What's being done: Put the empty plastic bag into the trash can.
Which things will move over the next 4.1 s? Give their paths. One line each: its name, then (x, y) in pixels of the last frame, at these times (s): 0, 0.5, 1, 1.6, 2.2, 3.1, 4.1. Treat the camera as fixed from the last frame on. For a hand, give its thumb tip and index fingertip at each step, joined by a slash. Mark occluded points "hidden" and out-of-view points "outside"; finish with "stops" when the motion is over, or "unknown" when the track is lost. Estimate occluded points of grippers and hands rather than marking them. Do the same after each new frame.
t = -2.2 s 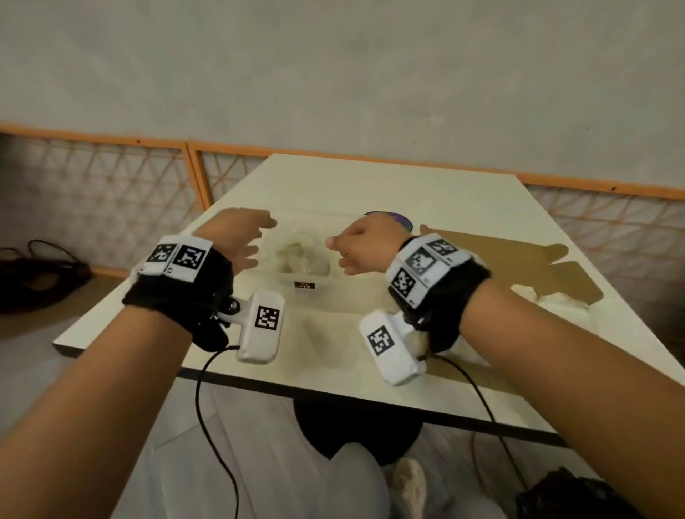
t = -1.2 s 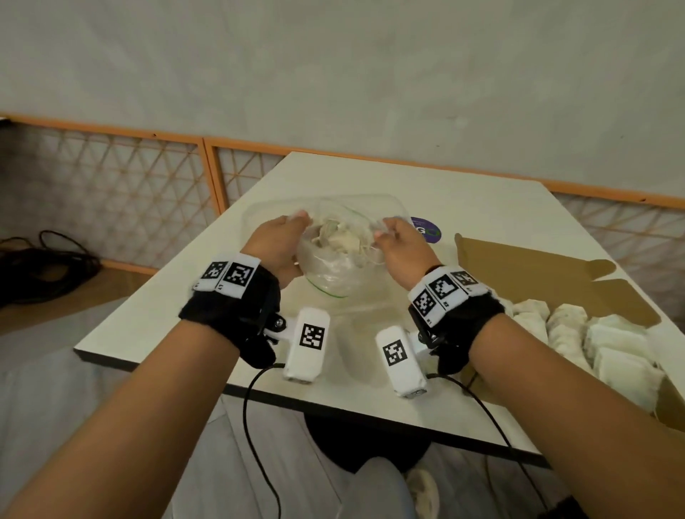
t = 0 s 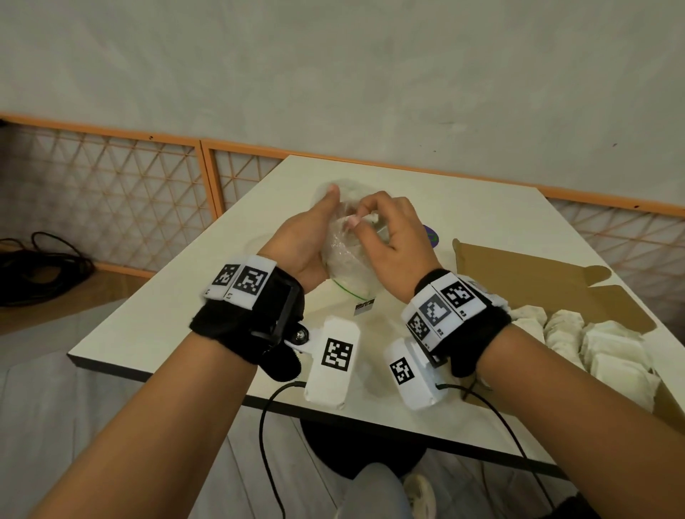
clear plastic bag: (348, 248) (346, 249) (343, 243) (347, 236) (325, 226) (311, 215) (301, 225)
bunch of white tea bags: (359, 229) (362, 223) (372, 227) (378, 229) (353, 195) (343, 206) (377, 192)
left hand: (335, 189)/(366, 211) (346, 196)/(378, 214) (346, 230)/(372, 231) (368, 257)/(381, 228) (341, 218)/(350, 228) (323, 197)/(352, 203) (311, 217)/(325, 219)
right hand: (353, 217)/(355, 219) (348, 218)/(344, 201) (349, 250)/(349, 206) (370, 212)/(370, 213) (328, 209)/(338, 191) (338, 235)/(349, 226) (356, 206)/(357, 195)

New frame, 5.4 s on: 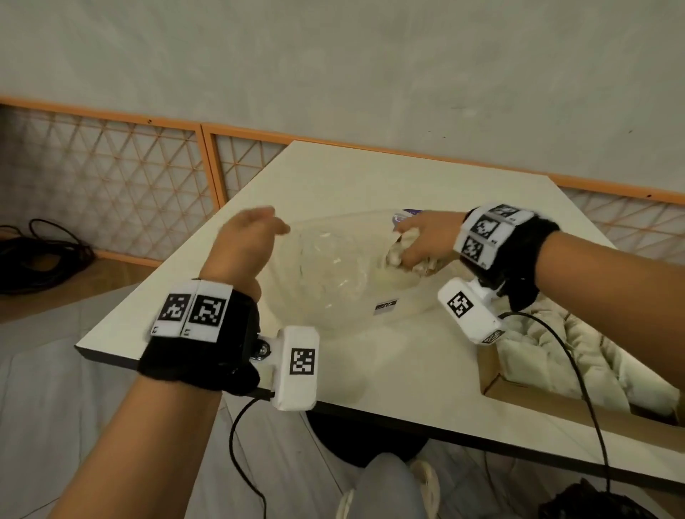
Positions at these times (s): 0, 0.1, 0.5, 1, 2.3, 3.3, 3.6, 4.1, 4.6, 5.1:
bunch of white tea bags: (408, 250) (419, 235) (485, 225) (521, 269) (555, 318) (544, 316) (558, 328) (544, 324) (552, 332) (531, 316)
white tea bag: hidden hidden hidden hidden hidden (634, 303) (617, 307) (609, 298) (600, 295) (625, 340)
left hand: (282, 226)/(277, 208) (293, 257)/(297, 237) (307, 188)/(313, 169) (514, 207)/(564, 236) (547, 279)/(590, 301) (548, 273)/(569, 290) (603, 304)/(584, 304) (583, 315)/(562, 306) (606, 304)/(572, 297) (551, 286)/(549, 291)
right hand: (396, 264)/(388, 230) (410, 249)/(399, 225) (467, 242)/(462, 219) (504, 281)/(493, 248) (573, 338)/(583, 330) (647, 296)/(658, 296) (615, 290)/(612, 280) (614, 275)/(617, 275) (607, 286)/(588, 251) (628, 332)/(629, 325)

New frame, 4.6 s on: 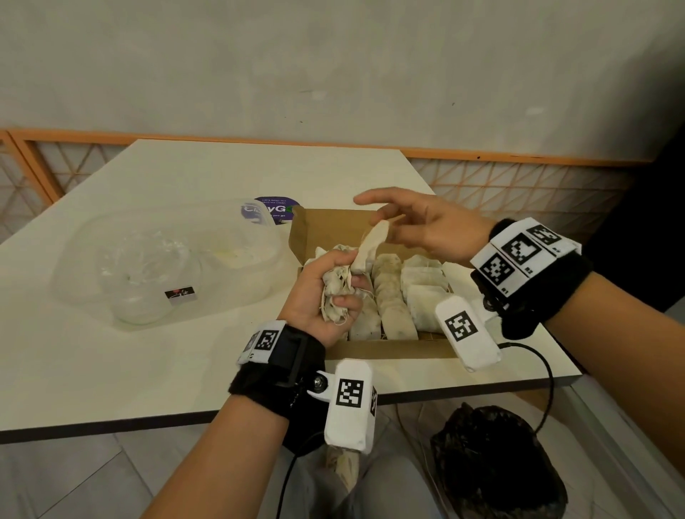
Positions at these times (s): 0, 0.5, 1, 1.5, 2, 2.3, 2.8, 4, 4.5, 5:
bunch of white tea bags: (338, 289) (332, 278) (334, 276) (343, 268) (342, 264) (340, 259) (333, 255) stops
white tea bag: (370, 247) (407, 282) (398, 319) hidden hidden hidden hidden hidden hidden hidden
white tea bag: hidden hidden hidden hidden (371, 265) (389, 254) (397, 291) (378, 318) (363, 320) (363, 320)
left hand: (365, 254)/(357, 254) (345, 247)/(341, 252) (343, 245)/(343, 251) (342, 238)/(363, 251) (357, 253)/(363, 250) (341, 246)/(347, 245) (332, 242)/(339, 241) stops
right hand: (377, 239)/(354, 211) (407, 274)/(407, 268) (398, 322)/(395, 303) (346, 292)/(359, 282) (386, 261)/(386, 258) (402, 253)/(406, 253) (407, 277)/(406, 270) (379, 325)/(408, 338) (367, 326)/(383, 329) (379, 310)/(391, 300)

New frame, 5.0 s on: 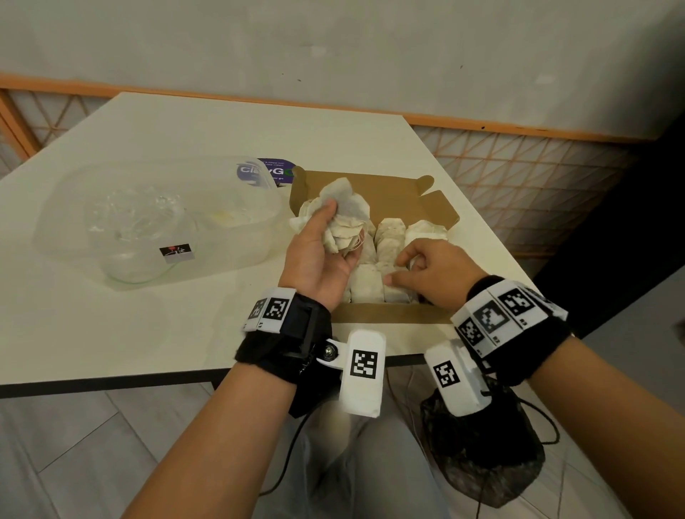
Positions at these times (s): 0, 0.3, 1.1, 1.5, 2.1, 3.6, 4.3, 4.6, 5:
bunch of white tea bags: (339, 218) (339, 219) (339, 218) (339, 219) (341, 220) (343, 230) (328, 222) (333, 233) (331, 220)
white tea bag: hidden hidden hidden hidden hidden (388, 205) (372, 223) (319, 196) (329, 214)
left hand: (338, 204)/(342, 203) (339, 203)/(343, 203) (338, 204)/(342, 202) (339, 204)/(342, 202) (339, 204)/(342, 202) (357, 204)/(354, 203) (309, 195)/(338, 203) (335, 234)/(335, 221) (312, 183)/(346, 202)
right hand: (382, 275)/(395, 265) (390, 262)/(394, 262) (411, 284)/(422, 256) (401, 293)/(422, 255) (401, 261)/(410, 274) (394, 186)/(384, 184) (364, 199)/(365, 204) (336, 186)/(330, 162) (334, 200)/(343, 196)

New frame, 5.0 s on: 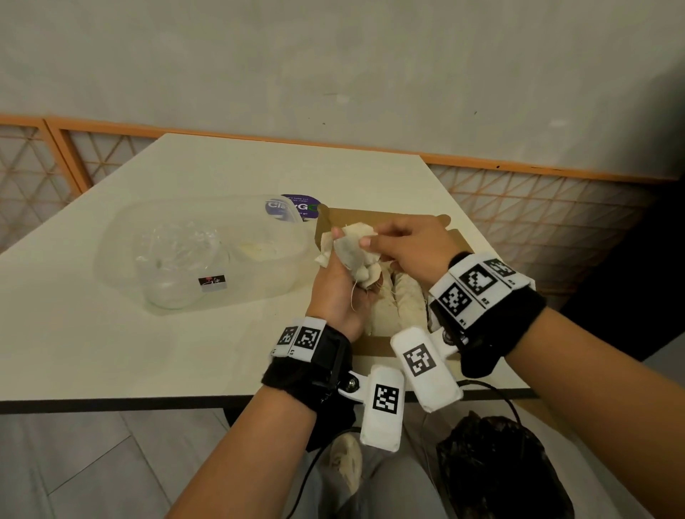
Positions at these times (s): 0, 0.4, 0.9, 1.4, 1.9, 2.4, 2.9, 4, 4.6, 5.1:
bunch of white tea bags: (354, 257) (357, 263) (349, 260) (346, 229) (388, 234) (388, 238) (371, 252) (373, 260) (370, 257) (360, 247)
white tea bag: (352, 251) (400, 219) (438, 227) (432, 264) (434, 229) (423, 213) (414, 228) (409, 232) (410, 232) (391, 219)
left hand: (338, 223)/(368, 240) (343, 232)/(364, 240) (320, 237)/(352, 240) (322, 209)/(348, 215) (420, 234)/(420, 229) (420, 223)/(417, 228) (404, 232)/(399, 235) (405, 249)/(398, 249) (396, 238)/(391, 242) (378, 223)/(378, 229)
right hand: (357, 239)/(366, 235) (409, 208)/(412, 198) (435, 207)/(440, 213) (425, 245)/(423, 246) (424, 209)/(425, 193) (424, 216)/(431, 226) (428, 229)/(430, 228) (416, 222)/(416, 224) (420, 227)/(416, 229) (419, 223)/(418, 222)

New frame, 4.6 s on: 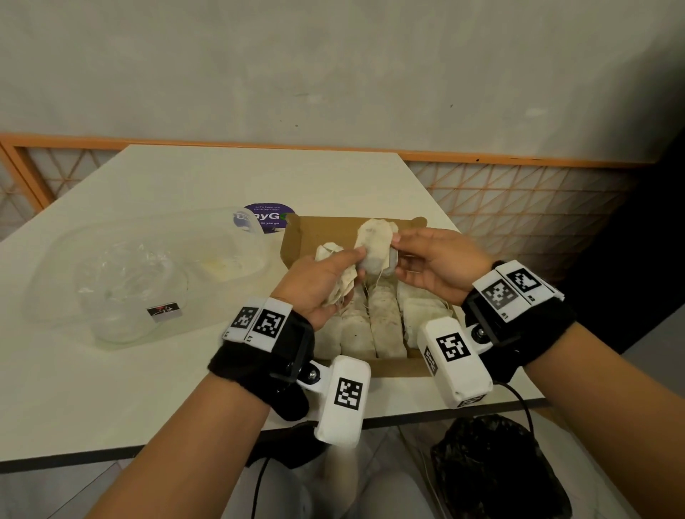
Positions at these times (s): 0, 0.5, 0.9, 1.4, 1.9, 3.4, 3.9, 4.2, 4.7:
bunch of white tea bags: (337, 272) (327, 262) (333, 258) (297, 282) (300, 282) (331, 268) (323, 270) (319, 264) (332, 247)
white tea bag: (376, 245) (356, 231) (365, 236) (366, 315) (357, 335) stops
white tea bag: hidden hidden hidden hidden hidden (367, 252) (364, 241) (363, 245) (362, 234)
left hand: (365, 250)/(359, 255) (345, 235)/(345, 241) (355, 235)/(354, 242) (314, 250)/(312, 248) (314, 245)/(313, 257) (359, 241)/(353, 245) (358, 241)/(350, 256) (365, 235)/(361, 244) (360, 225)/(350, 221)
right hand: (388, 237)/(385, 239) (387, 232)/(387, 231) (351, 228)/(362, 237) (365, 309)/(363, 305) (353, 333)/(359, 333) (369, 242)/(370, 236) (395, 231)/(398, 231) (392, 240)/(397, 242) (366, 233)/(359, 221)

